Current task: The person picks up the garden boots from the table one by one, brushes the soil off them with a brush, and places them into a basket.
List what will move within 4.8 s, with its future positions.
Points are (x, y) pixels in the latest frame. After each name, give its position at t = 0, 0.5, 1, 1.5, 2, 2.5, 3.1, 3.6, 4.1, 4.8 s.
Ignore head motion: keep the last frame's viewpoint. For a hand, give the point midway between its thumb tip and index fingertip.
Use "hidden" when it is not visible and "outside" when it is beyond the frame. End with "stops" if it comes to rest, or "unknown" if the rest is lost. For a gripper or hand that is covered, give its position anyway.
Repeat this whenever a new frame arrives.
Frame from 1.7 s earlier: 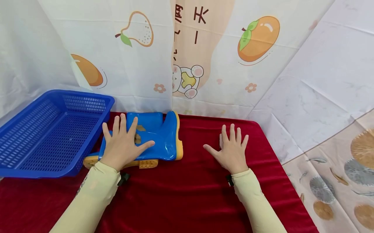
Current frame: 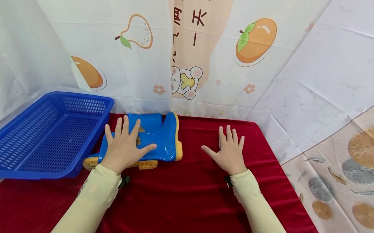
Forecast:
blue rubber boot with yellow sole: (153, 144) (153, 144) (153, 144) (153, 144) (151, 145) (152, 144) (153, 143) (157, 136) (157, 132) (168, 127)
left hand: (143, 133) (145, 136) (144, 147) (134, 155) (116, 162) (122, 138) (123, 132) (141, 123) (148, 128) (158, 134)
right hand: (211, 137) (210, 139) (208, 143) (207, 146) (206, 148) (207, 147) (207, 147) (206, 148) (206, 148) (214, 149)

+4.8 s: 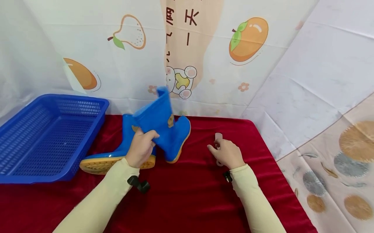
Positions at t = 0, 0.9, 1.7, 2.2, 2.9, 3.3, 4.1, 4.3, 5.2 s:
blue rubber boot with yellow sole: (164, 127) (170, 130) (167, 128) (168, 130) (167, 131) (163, 128) (170, 130) stops
pink scrubbing brush: (219, 146) (220, 148) (216, 120) (198, 118) (183, 123) (182, 125) (179, 126) stops
left hand: (153, 134) (160, 140) (152, 132) (152, 127) (147, 125) (144, 123) (153, 129) stops
right hand: (210, 147) (221, 159) (212, 133) (196, 130) (188, 129) (187, 130) (185, 133) stops

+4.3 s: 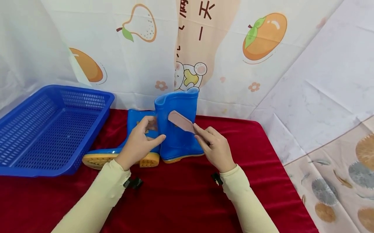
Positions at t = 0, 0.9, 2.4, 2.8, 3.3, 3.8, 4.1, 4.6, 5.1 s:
blue rubber boot with yellow sole: (177, 129) (178, 130) (173, 128) (175, 129) (172, 128) (175, 129) (171, 127) (174, 126) (170, 126)
left hand: (160, 127) (160, 126) (154, 123) (155, 124) (151, 122) (155, 123) (151, 122) (154, 122) (149, 121)

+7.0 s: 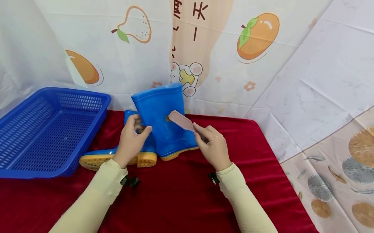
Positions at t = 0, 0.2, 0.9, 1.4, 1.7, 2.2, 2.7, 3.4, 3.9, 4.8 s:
left hand: (144, 120) (143, 120) (152, 124) (147, 121) (144, 120) (150, 122) (140, 118) (146, 120) (151, 122) (152, 123)
right hand: (193, 129) (193, 129) (188, 132) (190, 131) (191, 133) (189, 133) (195, 133) (201, 132) (200, 135) (198, 145)

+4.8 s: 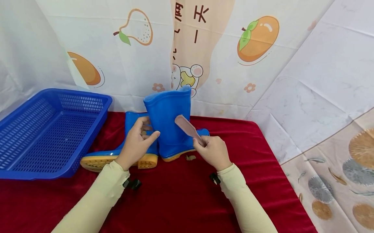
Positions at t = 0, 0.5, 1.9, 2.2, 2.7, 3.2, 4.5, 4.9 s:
blue rubber boot with yellow sole: (172, 127) (174, 129) (176, 130) (176, 130) (178, 130) (185, 127) (185, 123) (179, 115)
pink scrubbing brush: (191, 131) (189, 129) (193, 129) (191, 132) (193, 136) (202, 127) (211, 121) (212, 121)
left hand: (153, 124) (155, 126) (160, 130) (160, 130) (163, 131) (170, 125) (168, 114) (162, 107)
right hand: (199, 147) (195, 142) (200, 141) (198, 142) (203, 146) (211, 138) (218, 133) (218, 133)

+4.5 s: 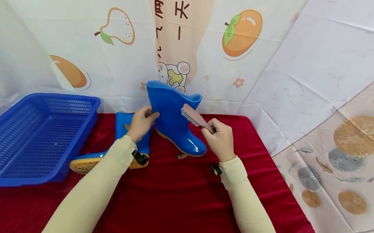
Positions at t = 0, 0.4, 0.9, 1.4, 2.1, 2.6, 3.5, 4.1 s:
blue rubber boot with yellow sole: (174, 121) (168, 113) (168, 119) (172, 117) (179, 115) (182, 117) (178, 123) (172, 119)
left hand: (156, 113) (150, 107) (151, 111) (172, 113) (169, 105) (173, 105) (164, 121) (158, 116)
right hand: (205, 130) (205, 129) (204, 130) (204, 130) (209, 127) (205, 127) (198, 127) (201, 124)

